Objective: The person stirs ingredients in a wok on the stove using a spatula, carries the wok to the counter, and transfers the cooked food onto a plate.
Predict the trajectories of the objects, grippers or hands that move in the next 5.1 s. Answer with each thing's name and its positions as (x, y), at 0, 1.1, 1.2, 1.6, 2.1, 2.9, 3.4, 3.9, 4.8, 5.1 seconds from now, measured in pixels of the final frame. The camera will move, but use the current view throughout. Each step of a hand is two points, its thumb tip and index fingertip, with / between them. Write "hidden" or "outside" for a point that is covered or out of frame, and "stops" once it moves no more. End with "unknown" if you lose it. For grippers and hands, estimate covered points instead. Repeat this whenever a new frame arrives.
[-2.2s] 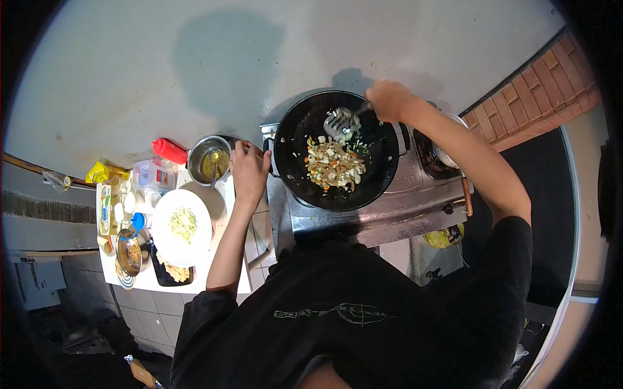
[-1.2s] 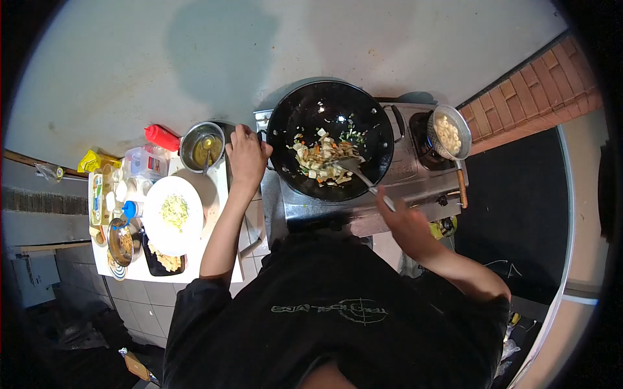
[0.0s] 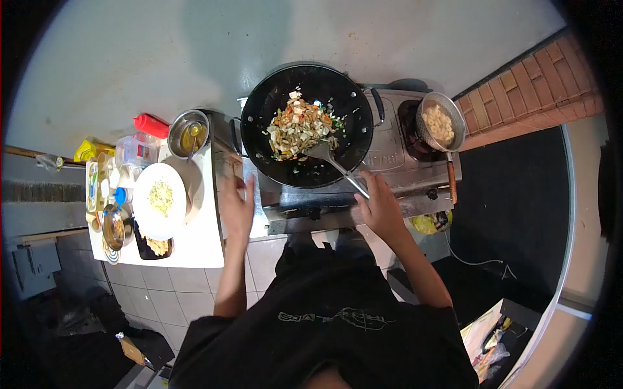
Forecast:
black two-handled wok: (307, 126) (307, 126) (307, 126) (307, 126) (307, 126) (307, 126) (307, 126) (307, 126) (343, 160) (325, 191)
left hand: (252, 175)/(243, 186) (292, 212)/(275, 218) (254, 201)/(242, 205) (234, 132)/(224, 135) (355, 154)/(347, 163) (465, 229)/(460, 233) (415, 243)/(411, 246) (228, 140)/(220, 144) (241, 137)/(227, 146) (222, 142)/(209, 149)
right hand: (360, 192)/(364, 169) (443, 249)/(442, 242) (442, 230)/(440, 222) (388, 106)/(393, 101) (426, 208)/(421, 205) (493, 267)/(496, 261) (456, 282)/(451, 274) (406, 119)/(408, 112) (442, 176)/(443, 176) (418, 256)/(422, 250)

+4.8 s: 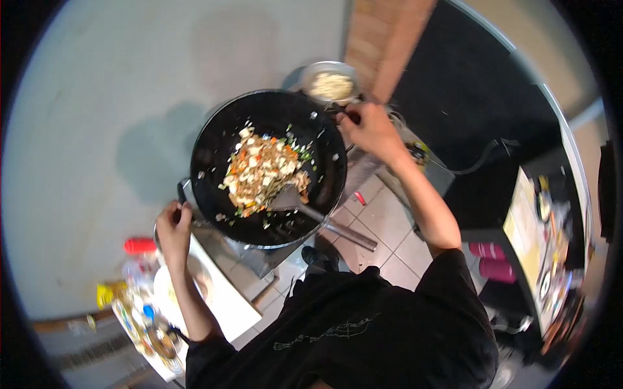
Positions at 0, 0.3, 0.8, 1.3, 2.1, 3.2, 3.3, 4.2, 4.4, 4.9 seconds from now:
black two-handled wok: (269, 167) (266, 199) outside (476, 355) (533, 283) (525, 244) (533, 249) (531, 264) (536, 269) (493, 276)
left hand: (185, 202)/(181, 215) (175, 214)/(171, 226) outside outside (585, 264)/(576, 291) (547, 173)/(532, 166) (551, 185)/(534, 174) (542, 193)/(520, 200) (552, 200)/(531, 218) (541, 206)/(501, 230)
right hand: (341, 114)/(347, 114) (360, 184)/(367, 177) outside (511, 329)/(502, 327) (549, 266)/(539, 273) (548, 241)/(536, 249) (557, 249)/(546, 253) (553, 268)/(541, 274) (555, 269)/(544, 275) (506, 303)/(515, 287)

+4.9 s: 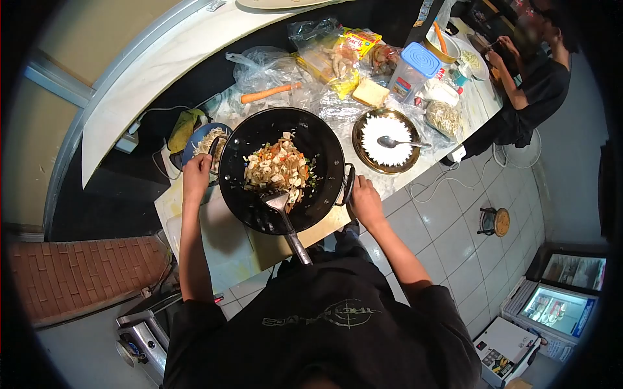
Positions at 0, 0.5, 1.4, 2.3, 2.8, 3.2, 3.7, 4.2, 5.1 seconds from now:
black two-handled wok: (281, 170) (280, 170) (297, 161) (327, 139) (327, 139) (327, 139) (322, 141) (317, 142) (311, 142)
slotted metal spatula: (289, 226) (289, 226) (289, 226) (289, 226) (289, 226) (289, 226) (289, 226) (327, 197) (280, 138)
long kitchen knife: hidden (412, 176) (288, 85) (288, 85) (288, 85) (288, 85) (288, 85) (288, 85) hidden
left hand: (208, 153)/(208, 160) (205, 166)/(206, 167) (225, 145)/(224, 147) (277, 138)/(289, 131) (298, 107)/(309, 110) (360, 29)/(372, 47) (253, 139)/(249, 134) (254, 146)/(251, 141) (250, 133)/(246, 122)
right hand: (350, 191)/(356, 178) (419, 187)/(421, 185) (365, 156)/(372, 158) (358, 141)/(331, 140) (373, 122)/(353, 116) (427, 56)/(415, 44) (393, 127)/(400, 117) (354, 210)/(364, 188) (370, 111)/(373, 105)

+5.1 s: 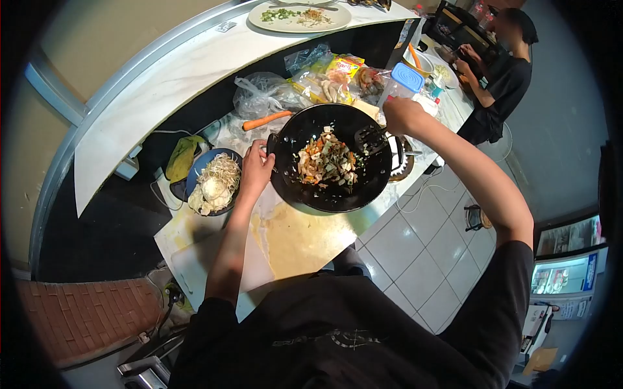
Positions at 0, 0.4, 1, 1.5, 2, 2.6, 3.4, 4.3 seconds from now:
slotted metal spatula: (378, 135) (356, 153) (358, 142) (326, 138) (326, 144) (319, 130) (324, 143) (320, 150)
left hand: (269, 150)/(265, 140) (273, 157)/(268, 149) (266, 153)/(263, 148) (265, 152)/(265, 150) (266, 155)/(264, 151) (265, 158)/(262, 154) (263, 167)/(259, 163) (266, 164)/(262, 161)
right hand: (395, 123)/(394, 120) (364, 145)/(372, 150) (388, 148)/(373, 131) (368, 126)/(352, 120) (360, 128)/(348, 119) (359, 120)/(345, 111) (355, 131)/(348, 126) (345, 133)/(335, 129)

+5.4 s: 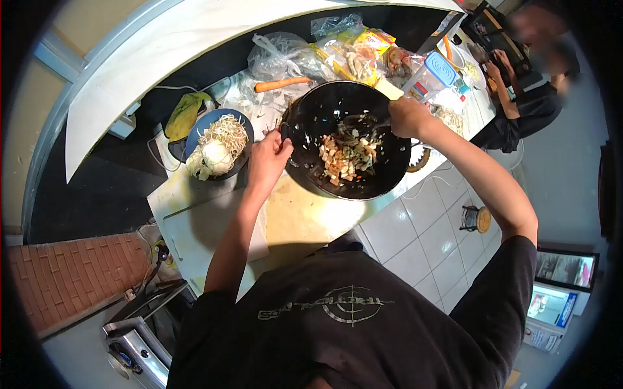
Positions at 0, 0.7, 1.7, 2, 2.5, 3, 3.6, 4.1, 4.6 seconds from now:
black two-handled wok: (346, 140) (337, 147) (326, 148) (321, 150) (322, 149) (324, 149) (331, 148) stops
slotted metal spatula: (373, 124) (372, 139) (361, 137) (361, 137) (361, 137) (361, 137) (361, 137) (357, 137) (353, 116)
metal spoon: hidden hidden (409, 142) (403, 138) (422, 135) (415, 137) (437, 136) stops
left hand: (287, 139)/(279, 146) (275, 153)/(267, 159) (259, 172)/(255, 179) (253, 176)/(250, 183) (255, 175)/(252, 182) (256, 176)/(254, 184) (267, 174)/(259, 187) (269, 176)/(263, 188) (272, 180)/(268, 189)
right hand: (398, 118)/(399, 117) (402, 136)/(409, 132) (417, 144)/(419, 138) (418, 144)/(418, 140) (434, 141)/(433, 136) (428, 143)/(424, 135) (424, 225)/(418, 217) (393, 137)/(399, 123) (382, 100)/(381, 101)

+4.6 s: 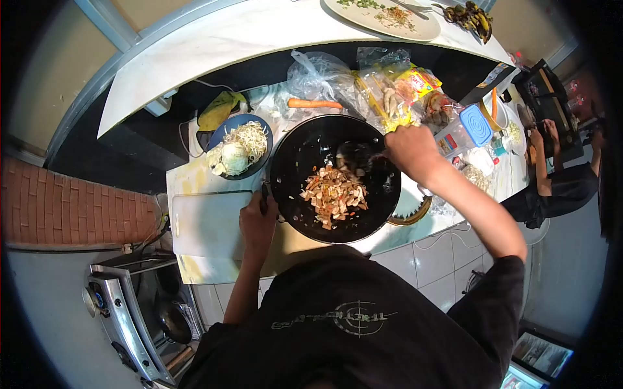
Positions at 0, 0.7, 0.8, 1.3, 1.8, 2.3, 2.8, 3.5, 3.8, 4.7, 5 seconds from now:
slotted metal spatula: (370, 156) (355, 191) (354, 191) (353, 191) (375, 187) (382, 187) (376, 187) (384, 183) (395, 184) (419, 194) (436, 201)
left hand: (271, 195)/(266, 203) (274, 199)/(268, 204) (273, 199)/(269, 205) (267, 197)/(261, 209) (259, 192)/(251, 205) (262, 191)/(252, 204) (264, 195)/(256, 208) (260, 197)/(254, 210) (259, 195)/(251, 209) (258, 190)/(251, 204) (255, 199)/(249, 213)
right hand: (398, 147)/(398, 148) (367, 188)/(377, 186) (367, 189)/(373, 197) (370, 195)/(373, 205) (405, 196)/(405, 204) (411, 195)/(414, 204) (406, 195)/(409, 205) (418, 193)/(420, 202) (425, 196)/(427, 205) (454, 208)/(453, 218) (464, 217)/(464, 228)

